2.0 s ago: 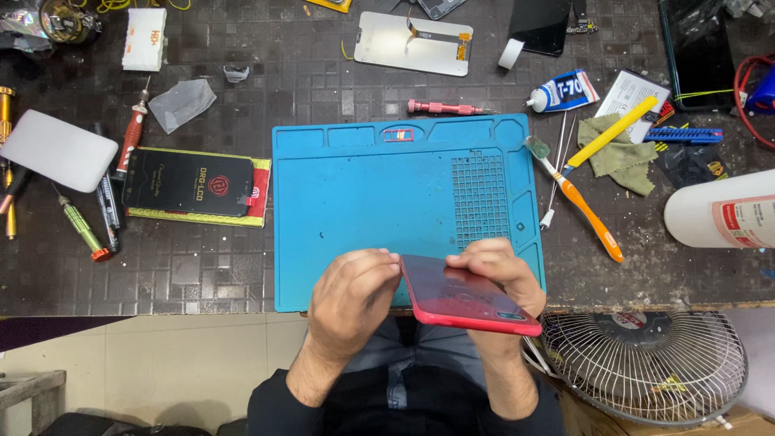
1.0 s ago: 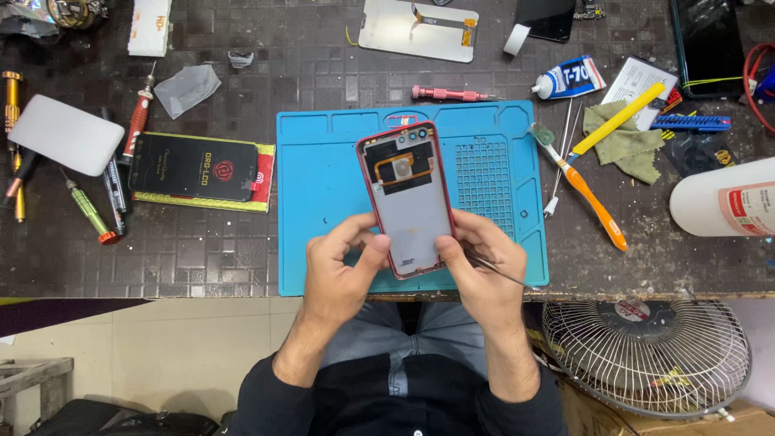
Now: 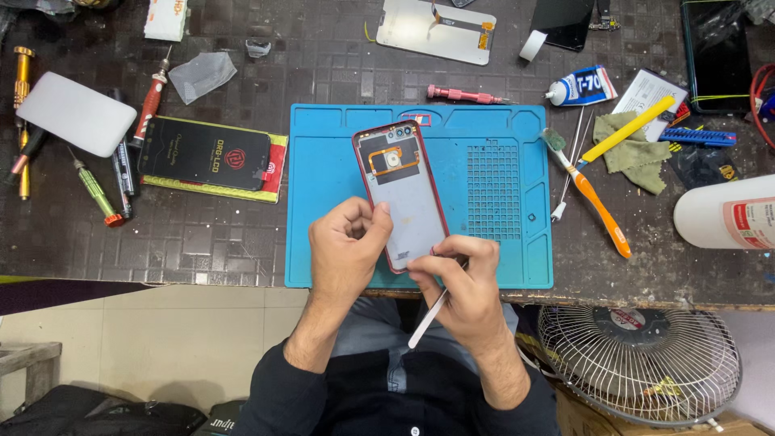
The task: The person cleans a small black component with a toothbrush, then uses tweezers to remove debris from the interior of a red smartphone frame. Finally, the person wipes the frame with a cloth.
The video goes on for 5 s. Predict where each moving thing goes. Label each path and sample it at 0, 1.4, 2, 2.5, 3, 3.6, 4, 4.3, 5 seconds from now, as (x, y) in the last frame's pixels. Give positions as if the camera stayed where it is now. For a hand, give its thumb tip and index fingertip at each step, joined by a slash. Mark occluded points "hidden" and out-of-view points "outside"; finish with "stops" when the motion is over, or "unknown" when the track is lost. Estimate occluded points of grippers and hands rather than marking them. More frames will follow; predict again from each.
red smartphone frame: (401, 196) (401, 194) (403, 197) (403, 196) (404, 196) (406, 207) (414, 206) (416, 206) (400, 216)
metal tweezers: (434, 310) (422, 306) (421, 301) (418, 299) (441, 309) (511, 316) (551, 288) (557, 251) (639, 155)
olive green cloth: (632, 151) (632, 151) (632, 151) (632, 151) (632, 151) (632, 151) (632, 151) (632, 151) (615, 144)
orange and white toothbrush: (589, 194) (589, 194) (589, 194) (589, 194) (589, 194) (589, 194) (589, 194) (589, 194) (581, 168)
left hand: (387, 206)/(384, 230) (392, 208)/(383, 231) (394, 211)/(386, 233) (391, 209)/(385, 232) (390, 209)/(385, 233) (391, 215)/(384, 237) (390, 209)/(389, 227) (388, 193)/(386, 193) (399, 194)/(393, 192)
right hand: (409, 273)/(416, 263) (408, 275)/(415, 260) (403, 273)/(412, 264) (403, 275)/(411, 265) (420, 296)/(432, 277) (493, 273)/(493, 261) (518, 260)/(547, 246) (523, 243)/(540, 224) (629, 157)/(640, 167)

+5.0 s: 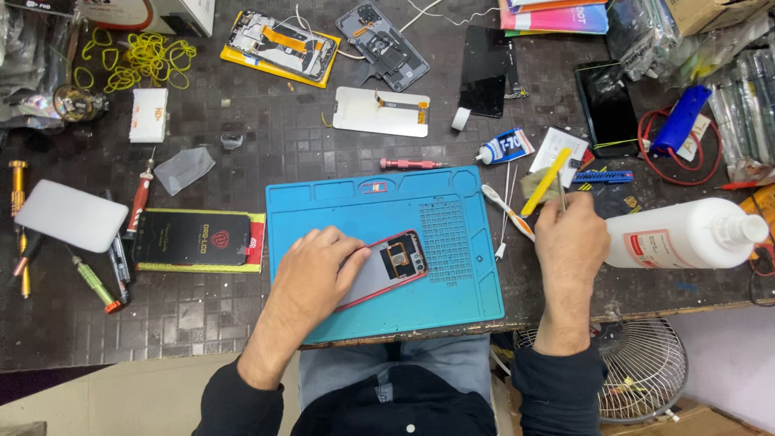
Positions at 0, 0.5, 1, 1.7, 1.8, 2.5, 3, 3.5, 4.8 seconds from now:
metal tweezers: (562, 196) (510, 238) (453, 285) (475, 283) (473, 303) (497, 284) (457, 277) (464, 275) (459, 267)
olive green cloth: (541, 189) (541, 216) (424, 288) (434, 291) (435, 309) (414, 248) (413, 243) (410, 244) (411, 249)
yellow utility knife: (546, 182) (531, 164) stops
left hand: (366, 254)/(361, 250) (369, 262)/(362, 240) (403, 294)/(399, 253) (416, 296)/(407, 295) (418, 302)/(411, 300) (404, 247)/(393, 221) (413, 268)/(419, 247) (413, 269)/(419, 249) (412, 270)/(411, 240)
right hand: (554, 198)/(564, 205) (567, 206)/(556, 221) (446, 293)/(437, 296) (460, 283)/(467, 292) (458, 308)/(466, 312) (492, 288)/(474, 288) (440, 276)/(445, 265) (440, 271)/(452, 263) (438, 264)/(446, 257)

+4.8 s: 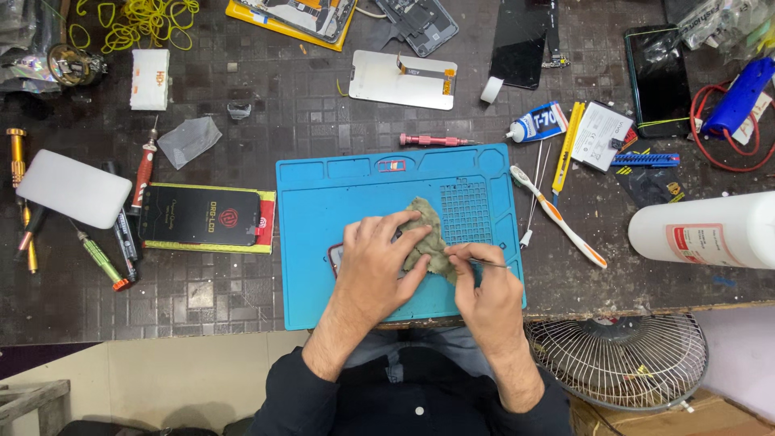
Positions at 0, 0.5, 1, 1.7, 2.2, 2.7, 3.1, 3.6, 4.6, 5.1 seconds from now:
red smartphone frame: (384, 252) (388, 257) (387, 260) (395, 264) (395, 264) (396, 263) (398, 263) stops
metal tweezers: (477, 260) (483, 297) (500, 292) (496, 298) (492, 300) (489, 296) (489, 295) (490, 292) (501, 320) (496, 316)
olive green cloth: (426, 240) (429, 262) (425, 263) (440, 282) (442, 304) (441, 300) (442, 303) stops
left hand: (426, 262)/(427, 230) (421, 277)/(416, 265) (427, 288)/(423, 278) (446, 317)/(446, 309) (426, 299)/(413, 264) (427, 298)/(412, 248) (427, 295)/(414, 233) (428, 295)/(427, 245) (431, 305)/(433, 302) (427, 301)/(427, 260)
right hand: (454, 255)/(464, 249) (458, 287)/(474, 283) (471, 285)/(492, 278) (464, 287)/(480, 283) (462, 291)/(477, 284) (459, 285)/(475, 280) (461, 282)/(475, 279) (463, 283)/(477, 280) (469, 302)/(488, 300) (464, 297)/(478, 296)

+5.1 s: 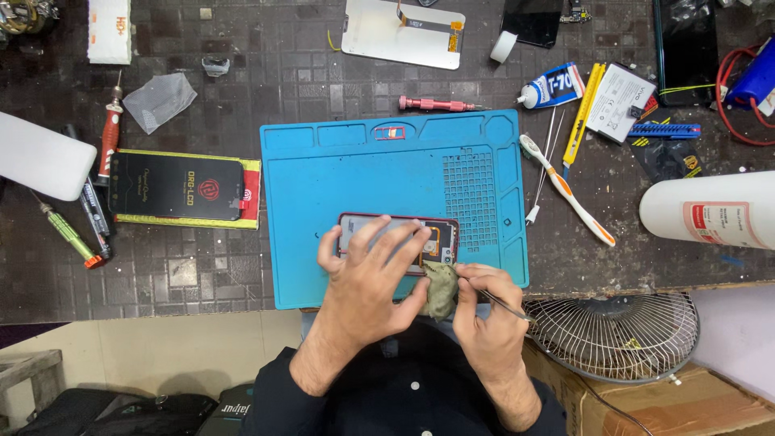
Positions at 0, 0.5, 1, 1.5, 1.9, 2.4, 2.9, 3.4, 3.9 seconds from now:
red smartphone frame: (398, 243) (391, 244) (380, 237) stops
metal tweezers: (495, 298) (476, 307) (472, 271) (447, 260) (484, 248) (478, 252) (491, 261) (486, 271) (474, 267)
olive green cloth: (440, 289) (428, 288) (423, 284) (422, 285) (430, 281) stops
left hand: (424, 282)/(425, 239) (420, 273)/(409, 218) (413, 264)/(396, 208) stops
right hand: (462, 278)/(478, 278) (452, 274)/(458, 279) (447, 258)/(453, 258) (446, 271)/(438, 256) (464, 247)/(466, 245) (459, 249)/(459, 247) (461, 252)/(468, 252) (456, 261)/(466, 260) (452, 257)/(456, 255)

